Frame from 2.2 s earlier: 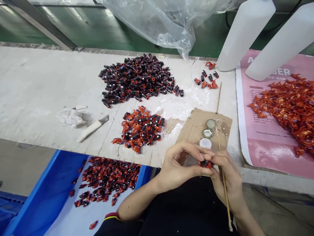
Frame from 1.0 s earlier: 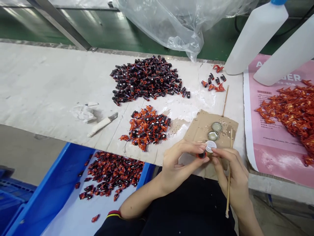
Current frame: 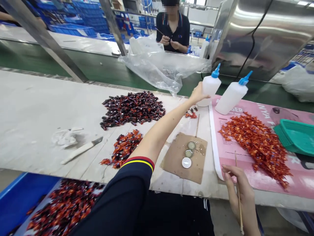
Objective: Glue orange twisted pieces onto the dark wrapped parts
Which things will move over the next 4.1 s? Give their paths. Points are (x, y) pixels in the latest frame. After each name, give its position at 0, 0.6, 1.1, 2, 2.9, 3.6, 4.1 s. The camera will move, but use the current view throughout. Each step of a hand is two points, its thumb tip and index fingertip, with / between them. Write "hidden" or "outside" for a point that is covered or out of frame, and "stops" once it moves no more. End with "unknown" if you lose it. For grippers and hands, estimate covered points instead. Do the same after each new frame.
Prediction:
thin wooden applicator stick: (238, 191) (219, 109) (215, 119) (217, 152) (219, 160) (219, 162) (217, 163)
white glue bottle with blue nozzle: (209, 90) (198, 110) (198, 118) (202, 135) (204, 143) stops
left hand: (210, 98)/(206, 82) (191, 110)/(200, 108) (191, 119)/(202, 116) (212, 140)/(203, 123) (211, 151)/(203, 126) (209, 154)/(204, 127) (209, 159)/(205, 127)
right hand: (226, 174)/(223, 170) (208, 93)/(199, 101) (203, 103)/(197, 101) (204, 134)/(203, 126) (205, 143)/(209, 128) (205, 144)/(211, 123) (206, 146)/(207, 127)

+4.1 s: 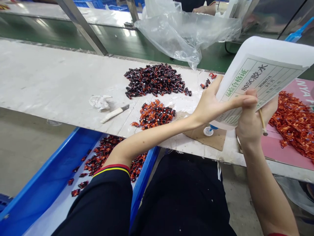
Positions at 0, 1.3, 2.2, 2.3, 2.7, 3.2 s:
thin wooden applicator stick: (260, 114) (260, 112) (260, 112) (260, 112) (256, 108) (256, 104)
left hand: (267, 94)/(244, 82) (266, 90)/(244, 83) (265, 87)/(242, 84) (265, 89)/(242, 84) (258, 85)/(239, 83) (253, 79)/(246, 79)
right hand: (250, 94)/(249, 78) (251, 92)/(257, 75) (251, 89)/(258, 72) (251, 89)/(257, 72) (248, 85)/(251, 70) (250, 84)/(250, 72)

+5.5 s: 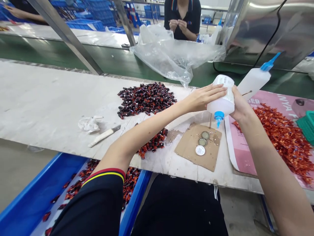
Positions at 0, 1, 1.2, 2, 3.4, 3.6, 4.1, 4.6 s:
thin wooden applicator stick: (242, 95) (224, 177) (225, 176) (248, 163) (238, 152) (235, 150) (226, 149) (226, 150)
white glue bottle with blue nozzle: (222, 97) (227, 82) stops
dark wrapped part: (182, 112) (182, 112) (181, 111) (189, 143) (193, 155) stops
left hand: (212, 104)/(227, 94) (197, 96)/(201, 95) (183, 110)/(186, 114) (194, 148)/(193, 143) (198, 162)/(200, 151) (198, 163)/(200, 153) stops
right hand: (232, 81)/(219, 87) (212, 172)/(209, 164) (217, 172)/(212, 164) (235, 156)/(238, 149) (239, 144)/(236, 146) (236, 142)/(232, 145) (223, 142)/(219, 144) (224, 144)/(220, 145)

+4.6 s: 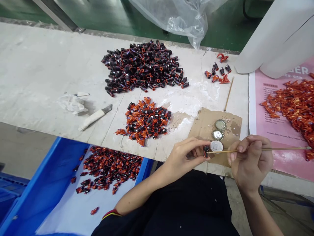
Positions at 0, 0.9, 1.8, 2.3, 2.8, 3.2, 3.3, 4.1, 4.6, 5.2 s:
thin wooden applicator stick: (259, 150) (261, 150) (309, 128) (244, 190) (243, 189) (241, 187) (241, 187) (240, 185) (239, 182) (253, 163)
dark wrapped part: (206, 151) (205, 149) (205, 148) (214, 153) (219, 164) (217, 163) (216, 163) (215, 162) (214, 158) (166, 120)
orange twisted piece: hidden hidden hidden (218, 159) (219, 165) (220, 166) (220, 166) (222, 165) (221, 161) hidden
left hand: (210, 159)/(213, 147) (210, 158)/(212, 145) (210, 155)/(212, 143) (214, 154)/(225, 147) (228, 175)/(234, 166) (224, 172)/(228, 165) (224, 172)/(228, 165) (229, 181)/(224, 165) (229, 173)/(222, 161) (170, 127)/(170, 123)
right hand: (256, 141)/(248, 141) (264, 141)/(253, 142) (279, 119)/(278, 124) (218, 164)/(217, 169) (219, 164)/(219, 169) (219, 163)/(219, 168) (218, 162)/(219, 168) (216, 167)/(214, 165) (216, 163)/(217, 156) (243, 153)/(238, 142)

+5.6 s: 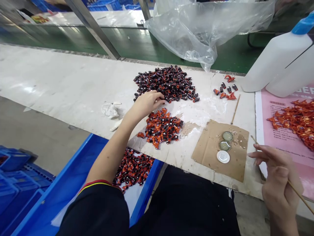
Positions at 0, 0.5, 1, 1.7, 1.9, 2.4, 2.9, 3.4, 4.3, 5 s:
thin wooden applicator stick: (264, 174) (272, 176) (276, 171) (267, 170) (266, 170) (264, 170) (263, 169) (262, 168) (292, 129) (294, 155)
dark wrapped part: (161, 100) (169, 109) (207, 155) (213, 159) (213, 160) (213, 159) (213, 158) (213, 158) (206, 153) (211, 153)
orange twisted piece: hidden hidden hidden hidden hidden hidden hidden hidden (271, 119) (282, 129)
left hand: (164, 102)/(165, 102) (169, 112)/(174, 106) (215, 162)/(217, 153) (221, 168)/(220, 159) (221, 168)/(220, 159) (220, 167)/(219, 158) (220, 168)/(219, 158) (220, 167)/(219, 157) (211, 160)/(213, 150) (217, 160)/(216, 152)

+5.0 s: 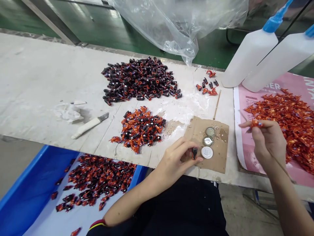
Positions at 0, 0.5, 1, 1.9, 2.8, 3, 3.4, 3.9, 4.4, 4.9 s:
thin wooden applicator stick: (265, 146) (236, 192) (232, 192) (225, 188) (223, 185) (223, 184) (226, 187) (226, 185) (229, 171) (247, 146)
dark wrapped part: (195, 152) (202, 152) (205, 155) (211, 160) (204, 160) (204, 160) (205, 161) (204, 163) (194, 153) (169, 138)
orange twisted piece: (256, 123) (209, 159) (214, 160) (215, 161) (209, 161) (209, 163) (210, 164) (210, 165) (192, 153) (167, 140)
left hand: (200, 159)/(200, 150) (203, 153)/(209, 146) (208, 163)/(220, 155) (212, 166)/(219, 155) (213, 170)/(210, 163) (215, 173)/(208, 164) (217, 174)/(212, 163) (216, 175)/(213, 165) (202, 160)/(202, 151) (174, 142)/(174, 133)
right hand: (249, 127)/(247, 125) (209, 164)/(210, 170) (210, 160)/(211, 165) (210, 162)/(209, 165) (206, 163)/(204, 156) (206, 165)/(202, 159) (208, 166)/(205, 166) (206, 169)/(202, 164) (212, 154)/(212, 146) (237, 144)/(233, 133)

